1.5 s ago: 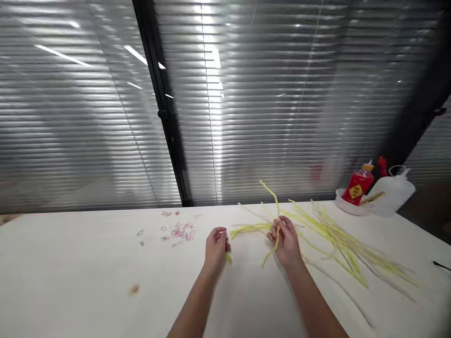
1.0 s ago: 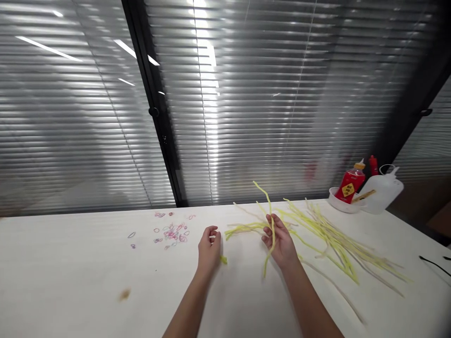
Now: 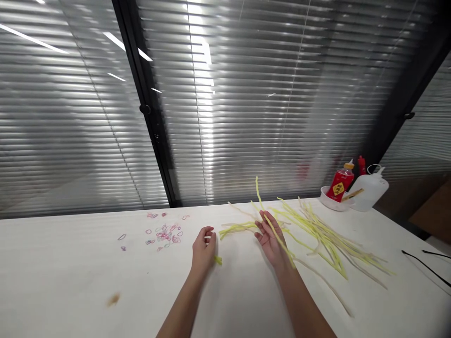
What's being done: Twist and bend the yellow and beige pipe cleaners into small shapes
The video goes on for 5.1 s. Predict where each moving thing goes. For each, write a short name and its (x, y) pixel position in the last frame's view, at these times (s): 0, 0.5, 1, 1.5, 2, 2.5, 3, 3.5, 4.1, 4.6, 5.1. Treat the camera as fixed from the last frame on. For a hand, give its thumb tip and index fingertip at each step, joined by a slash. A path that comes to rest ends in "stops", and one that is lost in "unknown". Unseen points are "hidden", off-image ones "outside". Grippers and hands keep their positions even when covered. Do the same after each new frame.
yellow pipe cleaner: (271, 223) (263, 223) (254, 226) (250, 225) (249, 227) (252, 235) (236, 227) (242, 236) (240, 248) (257, 226) (235, 228)
left hand: (215, 233)/(214, 231) (216, 233)/(216, 232) (217, 234)/(217, 232) (219, 234)/(219, 233) (228, 238)/(228, 236) (236, 242)/(235, 238) (231, 238)/(231, 227) (244, 263)/(255, 261) (224, 243)/(227, 225) (242, 259)/(253, 244) (224, 239)/(224, 223)
right hand: (262, 221)/(266, 212) (270, 218)/(267, 216) (267, 220)/(265, 218) (264, 220)/(262, 218) (260, 223)/(258, 221) (248, 230)/(247, 226) (247, 227)/(246, 231) (240, 232)/(241, 236) (236, 245)/(232, 245) (256, 231)/(260, 214) (241, 245)/(233, 231)

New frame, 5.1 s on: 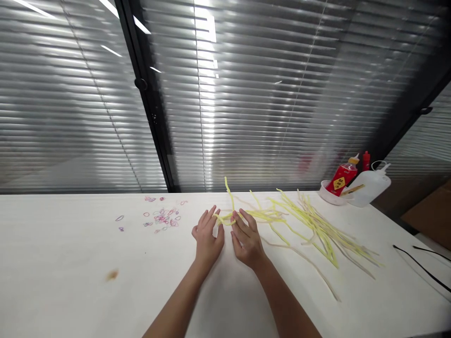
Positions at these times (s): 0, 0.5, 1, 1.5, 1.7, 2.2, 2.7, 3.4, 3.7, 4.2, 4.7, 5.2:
yellow pipe cleaner: (231, 216) (223, 217) (231, 218) (232, 230) (232, 236) (231, 238) (232, 235) (223, 222) (221, 222) (218, 227) (224, 221) (209, 217)
left hand: (220, 226)/(221, 211) (213, 221)/(216, 210) (218, 233)/(222, 232) (230, 232)/(235, 228) (230, 232)/(234, 227) (232, 230)/(231, 231) (226, 224)/(227, 225) (218, 217)/(217, 218) (215, 215)/(214, 217) (208, 213)/(207, 215) (225, 221)/(228, 218) (214, 215)/(215, 216)
right hand: (236, 233)/(229, 219) (235, 232)/(229, 220) (244, 223)/(242, 217) (240, 230)/(233, 227) (238, 230)/(232, 227) (236, 231)/(231, 227) (238, 227)/(231, 223) (231, 231)/(225, 221) (231, 230)/(224, 220) (223, 234)/(217, 237) (228, 228)/(224, 231) (227, 229)/(226, 221)

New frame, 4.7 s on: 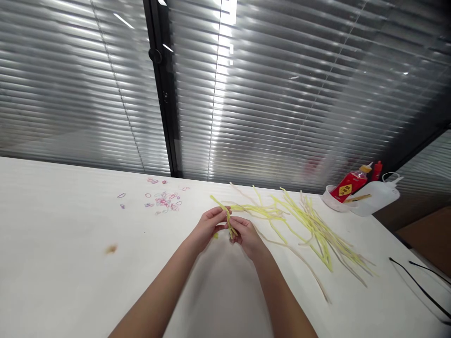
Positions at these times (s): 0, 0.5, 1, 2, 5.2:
yellow pipe cleaner: (225, 211) (211, 206) (210, 205) (219, 208) (213, 204)
left hand: (227, 211)/(230, 209) (217, 204)/(217, 205) (215, 204)/(213, 207) (222, 206)/(220, 209) (215, 205)/(213, 206)
right hand: (229, 219)/(224, 221) (227, 219)/(227, 212) (228, 221)/(226, 213) (238, 214)/(237, 220) (223, 232)/(223, 237)

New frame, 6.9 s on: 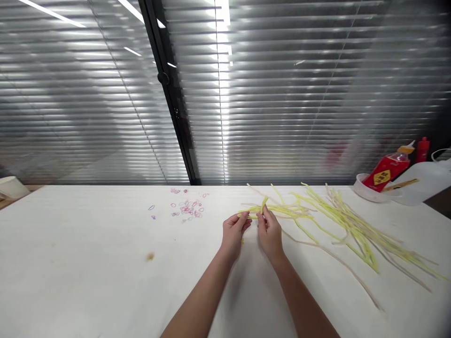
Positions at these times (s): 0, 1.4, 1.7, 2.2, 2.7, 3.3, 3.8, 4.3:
yellow pipe cleaner: (254, 211) (246, 214) (243, 213) (242, 213) (244, 214) (221, 216) (222, 214) (236, 218)
folded yellow pipe cleaner: (242, 241) (242, 241) (242, 241) (242, 241) (242, 241) (242, 241) (248, 214) (238, 219)
left hand: (248, 213)/(250, 214) (242, 210)/(240, 210) (240, 209)/(238, 210) (241, 209)/(239, 210) (241, 209)/(239, 211) (214, 207)/(215, 206) (209, 207)/(218, 204) (229, 210)/(235, 209)
right hand: (260, 214)/(261, 201) (255, 218)/(250, 209) (250, 221)/(247, 211) (252, 220)/(247, 214) (250, 220)/(245, 216) (233, 251)/(237, 230) (254, 220)/(253, 220) (242, 225)/(240, 219)

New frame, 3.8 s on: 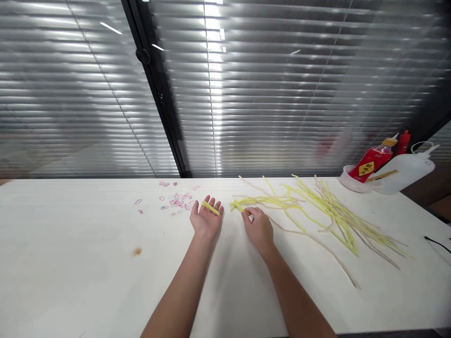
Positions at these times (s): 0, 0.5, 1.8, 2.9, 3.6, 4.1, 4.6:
yellow pipe cleaner: (211, 207) (225, 211) outside hidden hidden hidden hidden
folded yellow pipe cleaner: (238, 207) (228, 212) outside hidden hidden hidden hidden
beige pipe cleaner: hidden hidden hidden hidden (225, 209) (232, 208) (243, 208)
left hand: (199, 201)/(209, 197) (219, 203)/(226, 202) unknown
right hand: (245, 212)/(243, 212) (233, 217)/(230, 212) (232, 221)/(228, 223) (256, 204)/(254, 206) (234, 216)/(230, 212) (245, 211)/(243, 208) (272, 196)/(270, 197)

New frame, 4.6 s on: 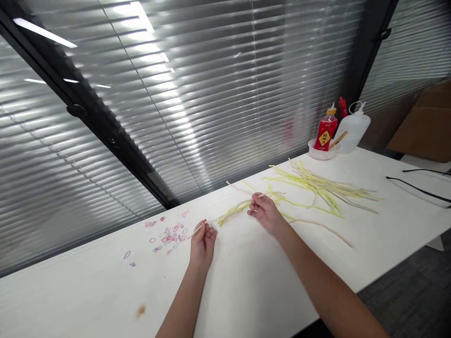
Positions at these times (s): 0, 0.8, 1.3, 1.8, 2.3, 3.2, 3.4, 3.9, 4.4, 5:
beige pipe cleaner: (234, 218) (250, 219) (230, 194) (217, 212) (206, 211) (190, 242) (188, 240) stops
left hand: (205, 223)/(204, 221) (220, 228)/(219, 224) (223, 231)/(225, 225) (230, 236)/(229, 227) (225, 232)/(223, 229) (223, 231)/(221, 227) (222, 230)/(220, 228) (223, 230)/(219, 228) (225, 232)/(219, 230) (225, 231)/(221, 232)
right hand: (255, 197)/(255, 198) (263, 188)/(259, 187) (247, 207)/(240, 204) (235, 222)/(234, 218) (230, 229)/(228, 222) (228, 233)/(222, 232) (229, 232)/(225, 224) (230, 228)/(227, 229) (228, 233)/(226, 233) (229, 233)/(225, 236)

